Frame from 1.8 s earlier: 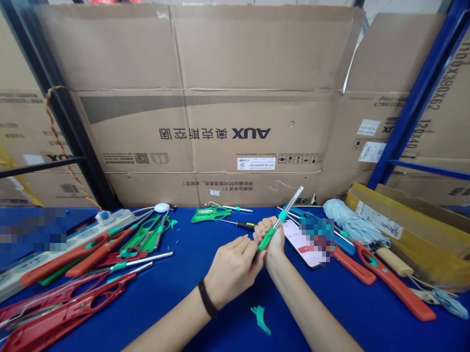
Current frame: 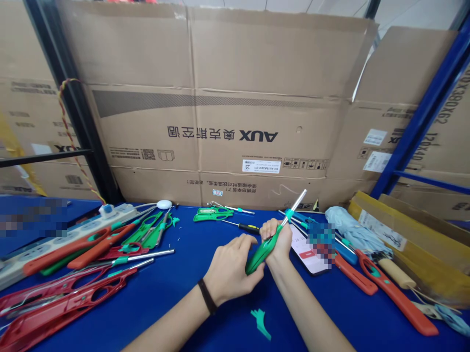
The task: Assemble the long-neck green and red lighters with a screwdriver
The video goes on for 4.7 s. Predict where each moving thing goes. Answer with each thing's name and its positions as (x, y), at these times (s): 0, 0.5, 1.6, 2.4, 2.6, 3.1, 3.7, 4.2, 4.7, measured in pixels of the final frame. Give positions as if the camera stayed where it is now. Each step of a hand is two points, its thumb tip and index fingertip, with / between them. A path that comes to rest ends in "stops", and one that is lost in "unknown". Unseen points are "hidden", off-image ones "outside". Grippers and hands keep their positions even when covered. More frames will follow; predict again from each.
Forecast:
assembled green long-neck lighter: (273, 240) (273, 241) (273, 239) (276, 240) (271, 242) (264, 232) (274, 241) (268, 246) (269, 245)
left hand: (258, 263)/(256, 253) (257, 266)/(249, 272) (254, 265)/(248, 268) (268, 252)/(267, 277) (261, 251)/(273, 289) (263, 254)/(258, 279) (253, 270)/(252, 269) (259, 246)/(262, 271) (259, 246)/(260, 269)
right hand: (278, 213)/(277, 235) (283, 214)/(275, 236) (272, 223)/(275, 230) (274, 210)/(280, 235) (268, 213)/(278, 237) (264, 213)/(265, 221) (272, 221)/(277, 234) (268, 215)/(274, 236) (271, 215)/(276, 234)

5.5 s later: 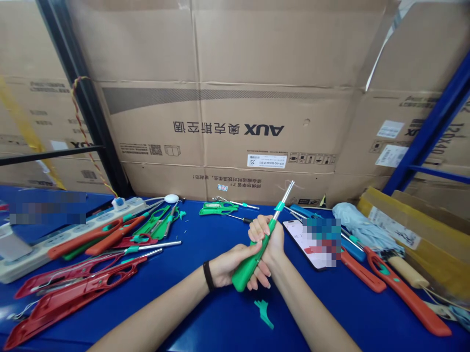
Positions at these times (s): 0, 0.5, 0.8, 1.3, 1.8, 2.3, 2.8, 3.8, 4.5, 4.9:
assembled green long-neck lighter: (261, 245) (254, 247) (254, 237) (250, 231) (248, 228) (250, 225) (247, 224) (242, 223) (239, 227) (239, 226)
left hand: (262, 239)/(266, 274) (260, 232)/(265, 252) (265, 238)/(259, 245) (259, 229)/(254, 238) (256, 228)/(252, 238) (255, 230)/(249, 229) (254, 227)/(247, 225) (248, 222)/(252, 224) (246, 218)/(247, 233) (246, 221)/(250, 227)
right hand: (263, 214)/(270, 233) (259, 209)/(259, 230) (267, 212)/(259, 225) (271, 197)/(259, 199) (261, 201)/(256, 201) (261, 202)/(255, 200) (253, 208)/(253, 193) (250, 212)/(249, 197) (248, 211)/(242, 210) (245, 212)/(241, 214)

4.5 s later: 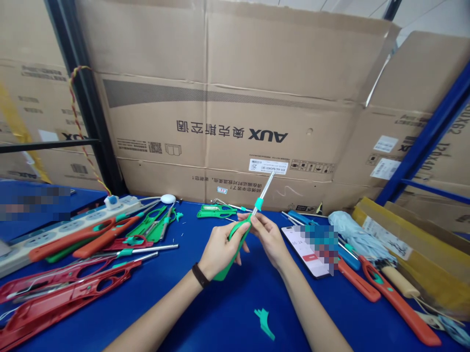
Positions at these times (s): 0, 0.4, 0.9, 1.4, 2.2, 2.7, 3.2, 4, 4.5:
assembled green long-neck lighter: (241, 233) (240, 231) (241, 231) (240, 231) (239, 234) (240, 239) (234, 243) (239, 238) (237, 245)
left hand: (249, 224)/(249, 239) (248, 226)/(251, 232) (251, 231)/(246, 244) (249, 231)/(242, 246) (249, 235)/(240, 252) (256, 237)/(249, 248) (248, 222)/(250, 241) (256, 237)/(249, 247) (257, 234)/(253, 248)
right hand: (252, 217)/(244, 215) (248, 217)/(243, 219) (250, 219)/(245, 220) (253, 216)/(241, 220) (247, 221)/(243, 220) (263, 210)/(256, 208) (258, 215)/(249, 208) (255, 216)/(249, 214) (252, 219)/(245, 218)

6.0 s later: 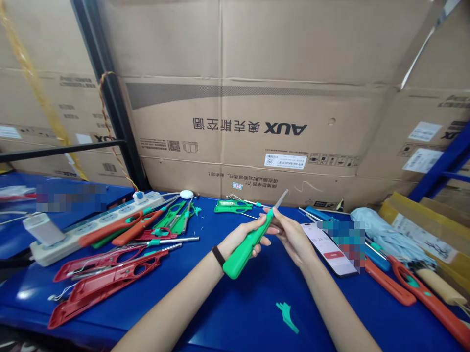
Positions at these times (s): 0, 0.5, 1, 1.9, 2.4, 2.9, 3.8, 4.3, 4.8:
assembled green long-neck lighter: (254, 238) (276, 226) (279, 227) (267, 224) (377, 236) (377, 251) stops
black and yellow screwdriver: (253, 217) (253, 217) (253, 217) (253, 217) (253, 217) (253, 217) (279, 235) (293, 231) (293, 231)
green lighter shell half, ribbed inside showing: (234, 204) (234, 204) (234, 204) (234, 204) (234, 204) (234, 204) (241, 206) (238, 217) (237, 218)
green lighter shell half, cover piece: (231, 209) (231, 209) (231, 209) (231, 209) (231, 209) (231, 209) (239, 212) (238, 224) (231, 240)
left hand: (265, 214)/(275, 232) (266, 218)/(270, 248) (273, 222)/(275, 251) (269, 223)/(271, 232) (218, 233)/(212, 248) (155, 241)/(154, 242) (246, 204)/(242, 203) (247, 217)/(244, 211) (221, 229)/(231, 236)
right hand: (272, 211)/(263, 208) (299, 202)/(287, 202) (280, 200)/(283, 219) (266, 209)/(264, 209) (352, 231)/(361, 233) (298, 214)/(297, 208) (293, 247)/(285, 251) (301, 243)/(293, 245) (265, 241)/(262, 244)

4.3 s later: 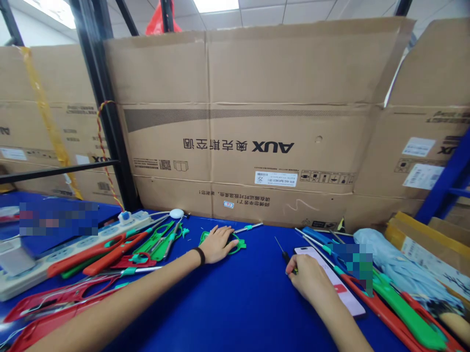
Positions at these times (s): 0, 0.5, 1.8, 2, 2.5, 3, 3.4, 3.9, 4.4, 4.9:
green lighter shell half, ribbed inside showing: (229, 240) (225, 241) (239, 270) (246, 271) (221, 289) stops
green lighter shell half, cover piece: (228, 248) (216, 268) (235, 290) (236, 291) (221, 313) (222, 309) (227, 316) stops
metal lighter neck with teal collar and wires: (248, 228) (244, 229) (244, 229) (244, 229) (244, 229) (246, 242) (247, 257) (254, 252) (259, 256) (259, 256)
small teal plastic switch piece: hidden (215, 235) (215, 235) (215, 235) (215, 235) (215, 235) (217, 235) (219, 232) (234, 276) (255, 265)
clear lighter fuel tank: hidden hidden (207, 248) (202, 245) (207, 259) (201, 257) (195, 255) stops
left hand: (237, 240)/(236, 232) (206, 255)/(217, 265) (209, 246)/(212, 247) (201, 243)/(206, 243) (214, 247)/(220, 245) (217, 259)/(216, 269) (215, 234)/(212, 246) (219, 236)/(216, 236) (230, 276)/(235, 273) (219, 286)/(222, 275)
right hand: (297, 274)/(289, 275) (252, 272)/(248, 276) (243, 285)/(241, 280) (249, 275)/(253, 280) (229, 301)/(227, 301) (237, 280)/(234, 285) (252, 272)/(247, 257) (258, 270)/(257, 253) (238, 282)/(234, 269) (259, 271)/(256, 263)

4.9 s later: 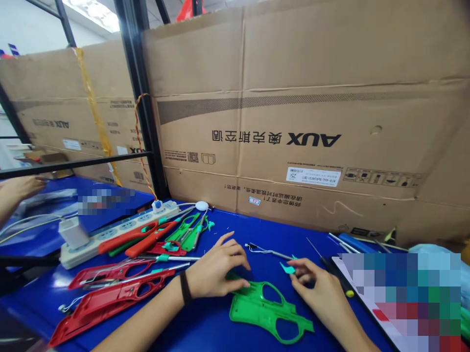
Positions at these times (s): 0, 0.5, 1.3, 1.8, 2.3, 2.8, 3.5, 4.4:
green lighter shell half, ribbed inside showing: (257, 291) (263, 298) (263, 298) (251, 283) (247, 283) stops
metal lighter neck with teal collar and wires: (286, 257) (286, 257) (292, 263) (295, 261) (292, 277) (293, 284) stops
left hand: (250, 286)/(253, 274) (254, 289)/(255, 290) (249, 268)/(248, 267) (235, 275)/(233, 271) (231, 272)/(230, 269) (235, 268)/(235, 266) (243, 271)/(244, 273) (246, 273)/(249, 255)
right hand: (292, 276)/(288, 267) (292, 274)/(290, 267) (294, 265)/(293, 265) (294, 262)/(293, 264) (284, 272)/(286, 278) (284, 279)/(291, 292) (284, 282)/(287, 294) (284, 281)/(284, 289)

